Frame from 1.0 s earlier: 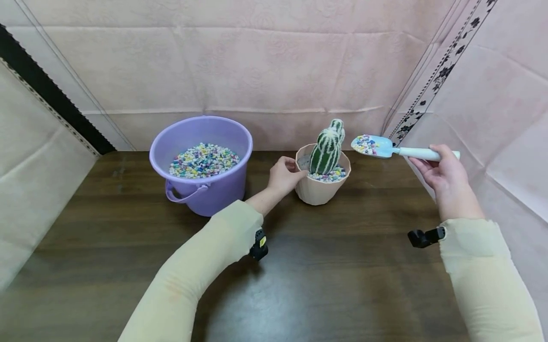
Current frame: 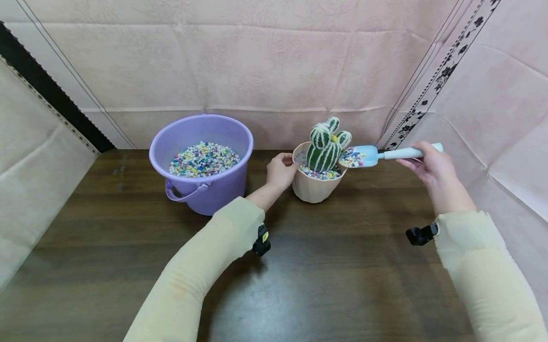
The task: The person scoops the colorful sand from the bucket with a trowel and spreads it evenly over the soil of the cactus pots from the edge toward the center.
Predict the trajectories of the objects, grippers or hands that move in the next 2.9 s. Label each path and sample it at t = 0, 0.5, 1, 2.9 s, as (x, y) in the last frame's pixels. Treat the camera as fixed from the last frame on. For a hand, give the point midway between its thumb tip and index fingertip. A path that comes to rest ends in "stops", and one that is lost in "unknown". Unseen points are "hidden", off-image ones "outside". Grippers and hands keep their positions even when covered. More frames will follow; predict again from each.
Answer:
right hand: (410, 144) (407, 138) (401, 130) unknown

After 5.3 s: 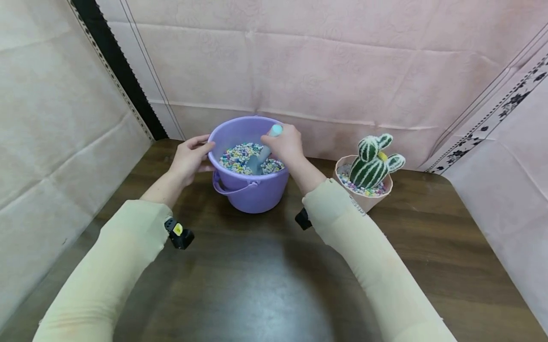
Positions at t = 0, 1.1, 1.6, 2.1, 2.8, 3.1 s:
light blue trowel: (264, 153) (257, 141) (262, 138) (276, 136) (312, 120) hidden
left hand: (212, 139) (212, 139) (210, 138) (210, 139) (224, 103) unknown
right hand: (267, 138) (274, 126) (283, 123) (301, 125) (341, 112) unknown

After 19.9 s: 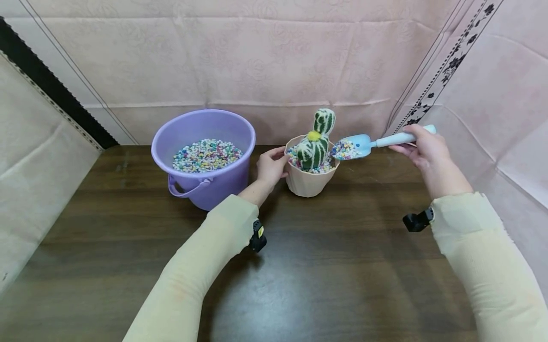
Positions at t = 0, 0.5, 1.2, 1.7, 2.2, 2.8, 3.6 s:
light blue trowel: (378, 143) (378, 144) (377, 141) (371, 130) (370, 124) (368, 124) hidden
right hand: (402, 127) (401, 128) (399, 125) (387, 115) (383, 108) (377, 111) unknown

